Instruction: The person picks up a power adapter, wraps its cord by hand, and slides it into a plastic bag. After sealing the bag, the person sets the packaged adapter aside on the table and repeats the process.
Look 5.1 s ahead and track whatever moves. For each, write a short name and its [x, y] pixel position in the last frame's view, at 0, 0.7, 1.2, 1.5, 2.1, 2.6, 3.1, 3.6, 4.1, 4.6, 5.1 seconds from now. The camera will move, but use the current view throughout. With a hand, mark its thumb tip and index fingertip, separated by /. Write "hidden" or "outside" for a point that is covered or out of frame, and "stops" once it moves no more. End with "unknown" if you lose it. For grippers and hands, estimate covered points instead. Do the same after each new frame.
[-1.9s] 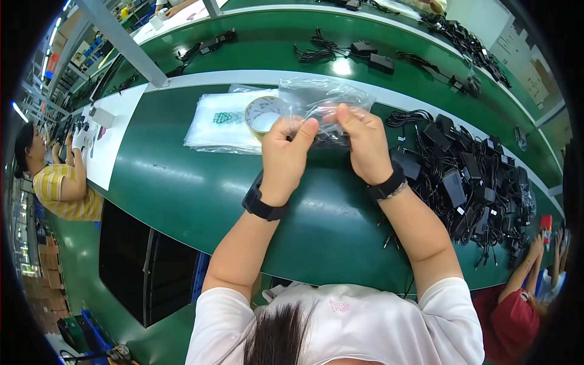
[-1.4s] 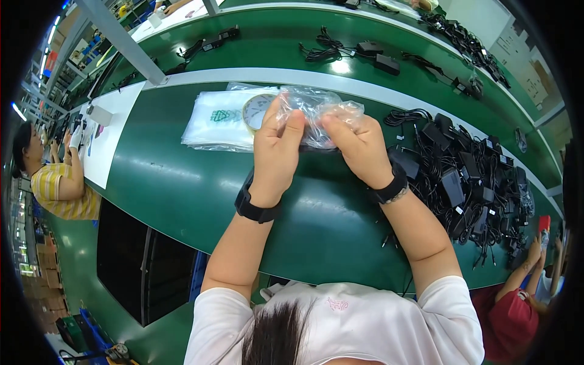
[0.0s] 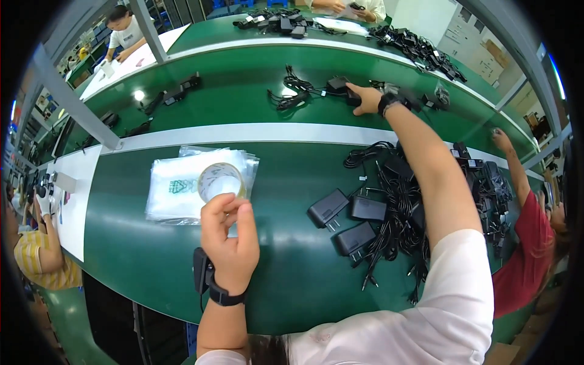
black power adapter with cord: [354, 97] [397, 26] [373, 18] [342, 15] [163, 152] [168, 237] [244, 222] [233, 228] [212, 257] [224, 234] [342, 125]
left hand: [245, 208]/[231, 196] [253, 199]/[243, 187] [249, 201]/[239, 188] [235, 206]/[213, 190] [130, 158]/[182, 117] [165, 199]/[156, 167] [260, 214]/[254, 188] [253, 208]/[235, 191] [253, 234]/[207, 230] [258, 215]/[229, 198] [185, 190]/[159, 177]
right hand: [355, 113]/[347, 82] [405, 14]/[404, 19] [377, 8]/[380, 10] [346, 0]/outside [261, 222]/[237, 118] [314, 202]/[283, 207] [286, 187]/[285, 155] [265, 217]/[252, 180] [261, 217]/[250, 223] [277, 224]/[248, 183] [365, 133]/[346, 120]

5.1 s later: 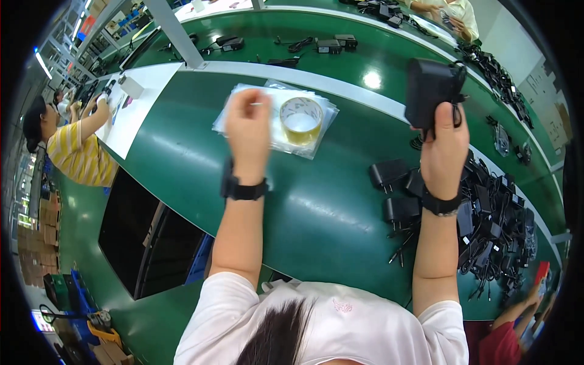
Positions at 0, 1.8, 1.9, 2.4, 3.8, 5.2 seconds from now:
black power adapter with cord: [429, 93] [435, 92] [431, 91] [363, 126] [362, 107] [323, 113]
clear plastic bag: hidden [308, 119] [308, 126] [345, 176] [349, 89] [332, 117]
left hand: [278, 102]/[256, 86] [301, 97]/[290, 106] [314, 111]/[298, 118] [361, 170]/[339, 169] [383, 160]/[366, 155] [330, 123]/[329, 110]
right hand: [446, 102]/[432, 91] [458, 100]/[440, 88] [456, 99]/[436, 89] [381, 120]/[365, 125] [381, 111]/[378, 107] [339, 124]/[339, 101]

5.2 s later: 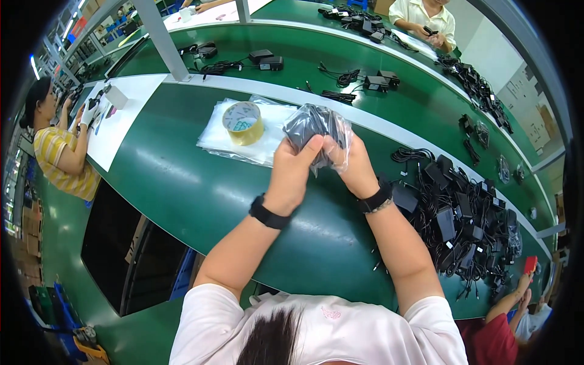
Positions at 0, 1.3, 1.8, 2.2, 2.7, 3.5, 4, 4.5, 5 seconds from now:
black power adapter with cord: [308, 130] [289, 142] [294, 144] [317, 150] [327, 157] [333, 173] hidden hidden hidden
clear plastic bag: [318, 133] [307, 133] [315, 132] [326, 141] [329, 145] [333, 173] hidden hidden hidden
black power adapter with cord: [376, 83] [376, 83] [376, 83] [376, 83] [376, 83] [376, 83] [376, 83] [423, 102] [342, 24]
left hand: [315, 139]/[314, 127] [308, 148]/[309, 126] [324, 155]/[315, 122] [326, 145]/[316, 130] [316, 139]/[321, 148] [312, 136]/[318, 147] [297, 134]/[300, 142] [285, 128]/[276, 120] [257, 119]/[232, 95]
right hand: [324, 140]/[324, 118] [347, 134]/[337, 132] [352, 132]/[323, 125] [348, 137]/[344, 136] [342, 142]/[332, 145] [354, 157]/[343, 127] [451, 125]/[449, 121] [431, 118]/[432, 106] [355, 9]/[347, 11]

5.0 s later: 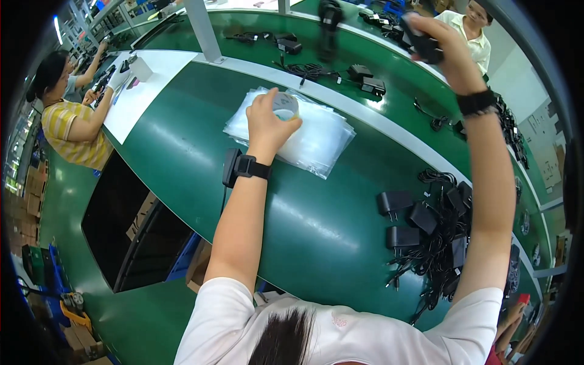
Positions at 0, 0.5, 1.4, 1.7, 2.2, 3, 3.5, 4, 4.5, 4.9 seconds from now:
roll of yellow tape: [284, 108] [178, 111] [485, 167] [488, 185] [471, 151] [487, 171] stops
black power adapter with cord: [422, 41] [260, 108] hidden hidden [277, 111] stops
black power adapter with cord: [372, 87] [372, 87] [372, 87] [372, 87] [372, 87] [372, 87] [484, 74] [544, 125] [442, 179] [266, 184]
black power adapter with cord: [360, 73] [360, 73] [360, 73] [360, 73] [360, 73] [360, 73] [360, 73] [360, 73] [409, 104] [431, 122]
left hand: [295, 114]/[272, 84] [200, 99]/[149, 108] [359, 177]/[319, 108] [344, 157]/[317, 105] [334, 140]/[312, 96] [331, 141]/[310, 100] [336, 143]/[328, 104] [340, 154]/[333, 116] [442, 193]/[439, 182] [327, 240]/[344, 170]
right hand: [421, 24]/[410, 23] [265, 109]/[275, 98] [541, 167]/[505, 139] [530, 189]/[507, 175] [495, 162]/[494, 162] [420, 110]/[423, 90] [472, 64]/[471, 67] [519, 103]/[509, 93] [465, 146]/[456, 120] [439, 137]/[442, 125]

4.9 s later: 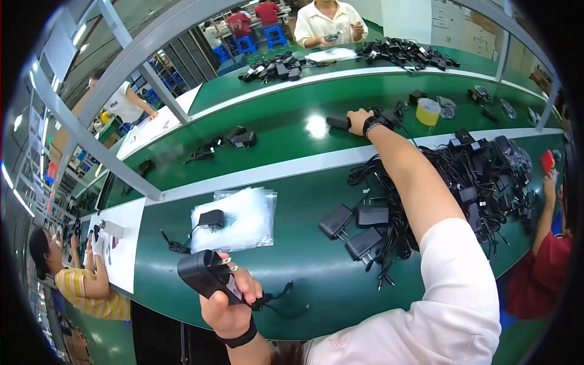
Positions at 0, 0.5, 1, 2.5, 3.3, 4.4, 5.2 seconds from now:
black power adapter with cord: [210, 276] [195, 268] [221, 236] [304, 233] [294, 235] [311, 262] [297, 247]
black power adapter with cord: [339, 122] [442, 130] hidden hidden hidden hidden hidden
left hand: [216, 297]/[223, 249] [191, 277]/[205, 242] [213, 273]/[221, 198] [318, 230]/[304, 214] [315, 229]/[303, 218] [333, 256]/[300, 240] [331, 244]/[301, 226]
right hand: [352, 129]/[349, 116] [452, 133]/[454, 120] [381, 255]/[373, 205] [329, 227]/[322, 206] [333, 237]/[317, 205] [331, 223]/[312, 237] [346, 225]/[329, 216]

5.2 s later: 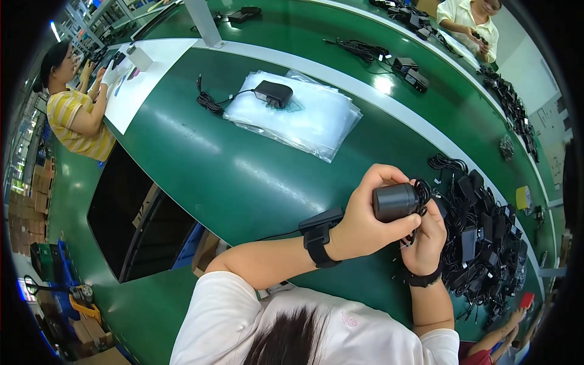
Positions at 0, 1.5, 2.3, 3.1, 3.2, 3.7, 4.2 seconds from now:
black power adapter with cord: [396, 203] [418, 203] [433, 171] [421, 190] [416, 193] [384, 195] [418, 157]
clear plastic bag: hidden [310, 115] [385, 161] [379, 196] [378, 199] [375, 197] [418, 133]
left hand: [414, 220]/[402, 180] [306, 108]/[292, 109] [396, 203]/[375, 191] [379, 172]/[374, 162] [387, 174]/[380, 168] [394, 169]/[391, 171] [419, 199]/[419, 190]
right hand: [423, 208]/[412, 186] [421, 227]/[442, 186] [447, 185]/[428, 174] [417, 214]/[443, 174] [417, 214]/[446, 180] [397, 218]/[405, 193] [424, 180]/[418, 161]

